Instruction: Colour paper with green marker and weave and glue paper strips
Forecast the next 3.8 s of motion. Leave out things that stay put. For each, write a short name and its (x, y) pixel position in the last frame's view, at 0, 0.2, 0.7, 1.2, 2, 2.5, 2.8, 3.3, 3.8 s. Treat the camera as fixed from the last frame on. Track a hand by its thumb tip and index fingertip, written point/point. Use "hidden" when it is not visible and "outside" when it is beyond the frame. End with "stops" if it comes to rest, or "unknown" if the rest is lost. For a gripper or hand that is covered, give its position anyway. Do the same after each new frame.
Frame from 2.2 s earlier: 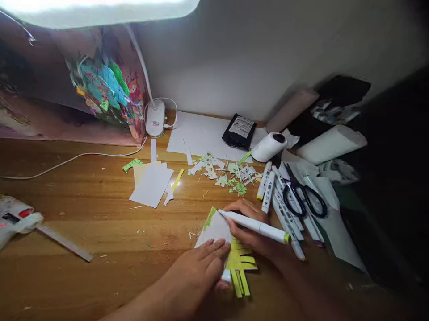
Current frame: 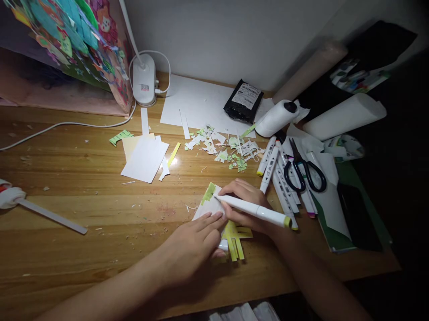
white marker with green ends: (253, 210) (255, 208) (253, 197) (246, 204) (241, 215) (244, 220) (245, 220) (308, 241) (272, 256)
white cap of green marker: (223, 244) (223, 245) (224, 245) (231, 263) (229, 260) (230, 260) (230, 260) (222, 259) (220, 268)
left hand: (223, 254)/(227, 229) (224, 254)/(228, 229) (225, 255)/(229, 230) (231, 271)/(222, 256) (230, 268)/(219, 260) (231, 269)/(225, 253) (231, 269)/(226, 253) (226, 278)/(231, 257) (221, 278)/(220, 266)
right hand: (226, 199)/(221, 198) (226, 198)/(222, 195) (226, 192)/(223, 188) (216, 213)/(213, 207) (210, 220)/(205, 216) (211, 223)/(206, 220) (212, 224)/(205, 221) (252, 261)/(250, 258) (243, 297)/(239, 285)

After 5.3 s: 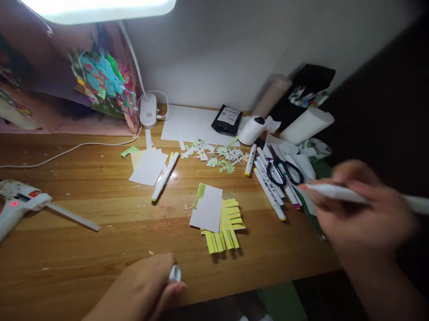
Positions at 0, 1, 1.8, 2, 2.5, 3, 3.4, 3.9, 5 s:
white marker with green ends: (165, 177) (165, 177) (165, 177) (165, 177) (165, 177) (165, 177) (165, 177) (165, 177) (174, 166)
white marker with pale pink ends: hidden (240, 197) (242, 197) (243, 195) (243, 195) (262, 184) (267, 218) (263, 276) (256, 193)
white cap of pink marker: (175, 275) hidden hidden hidden hidden (212, 227) (212, 230) hidden (182, 186)
left hand: (200, 288)/(191, 287) (218, 233)/(210, 231) (220, 233)/(210, 231) (219, 234)/(211, 231) (219, 234)/(210, 233) (215, 227)/(209, 226) (215, 227)/(212, 233) unknown

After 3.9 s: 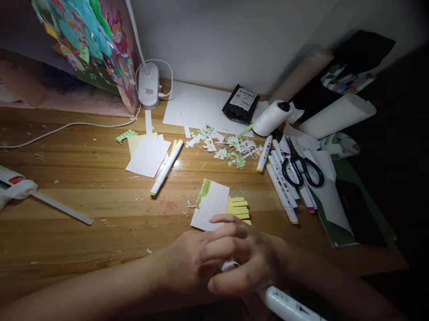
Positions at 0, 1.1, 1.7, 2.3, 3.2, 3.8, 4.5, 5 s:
white marker with green ends: (167, 168) (177, 159) (172, 175) (172, 175) (185, 169) (271, 313) (250, 232) (243, 208)
white marker with pale pink ends: (278, 300) (265, 191) (264, 223) (273, 254) (253, 169) (258, 172) stops
white cap of pink marker: hidden (185, 183) (223, 230) (240, 259) hidden hidden hidden hidden
white cap of green marker: hidden hidden hidden hidden hidden hidden outside (232, 244)
right hand: outside/(213, 295) (247, 203)/(242, 197) (246, 246)/(247, 233) (249, 282)/(264, 279) (251, 184)/(238, 170) (225, 272)/(234, 267) unknown

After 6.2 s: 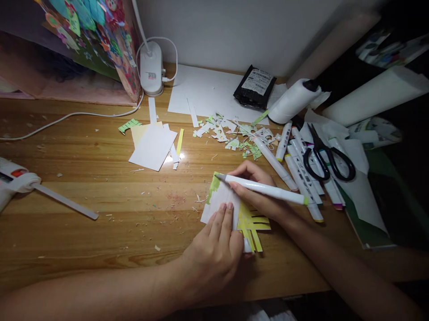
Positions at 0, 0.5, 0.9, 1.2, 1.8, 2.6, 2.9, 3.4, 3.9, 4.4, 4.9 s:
white marker with green ends: (263, 189) (267, 202) (265, 208) (264, 208) (265, 215) (266, 221) (266, 218) (265, 213) (267, 203) (256, 182) (255, 184)
left hand: (246, 249)/(233, 239) (245, 248)/(233, 237) (246, 249)/(234, 237) (245, 248)/(234, 236) (244, 247)/(234, 236) (246, 246)/(236, 234) (247, 248)/(235, 236) (248, 248)/(234, 236) (241, 244)/(229, 231) stops
right hand: (229, 183)/(232, 180) (234, 202)/(235, 197) (232, 207)/(231, 199) (232, 208)/(231, 200) (232, 212)/(230, 205) (231, 216)/(229, 209) (231, 215)/(229, 208) (232, 206)/(231, 199) (235, 200)/(228, 188) (227, 183)/(222, 175) (227, 184)/(222, 176)

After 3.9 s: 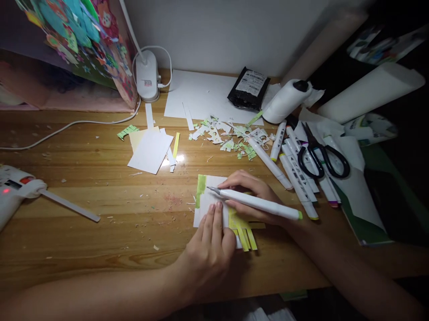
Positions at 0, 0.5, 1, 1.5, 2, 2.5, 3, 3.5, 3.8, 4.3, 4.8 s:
white marker with green ends: (255, 202) (247, 183) (247, 184) (249, 185) (249, 190) (249, 194) (266, 191) (250, 201) (249, 202) (248, 204) (248, 206)
right hand: (229, 201)/(222, 189) (222, 184)/(217, 176) (221, 185)/(217, 177) (223, 188)/(218, 181) (223, 193)/(219, 187) (223, 199)/(218, 192) (231, 193)/(225, 182) (222, 204)/(218, 196) (222, 205)/(218, 198) (222, 207)/(217, 200) (221, 208)/(218, 203)

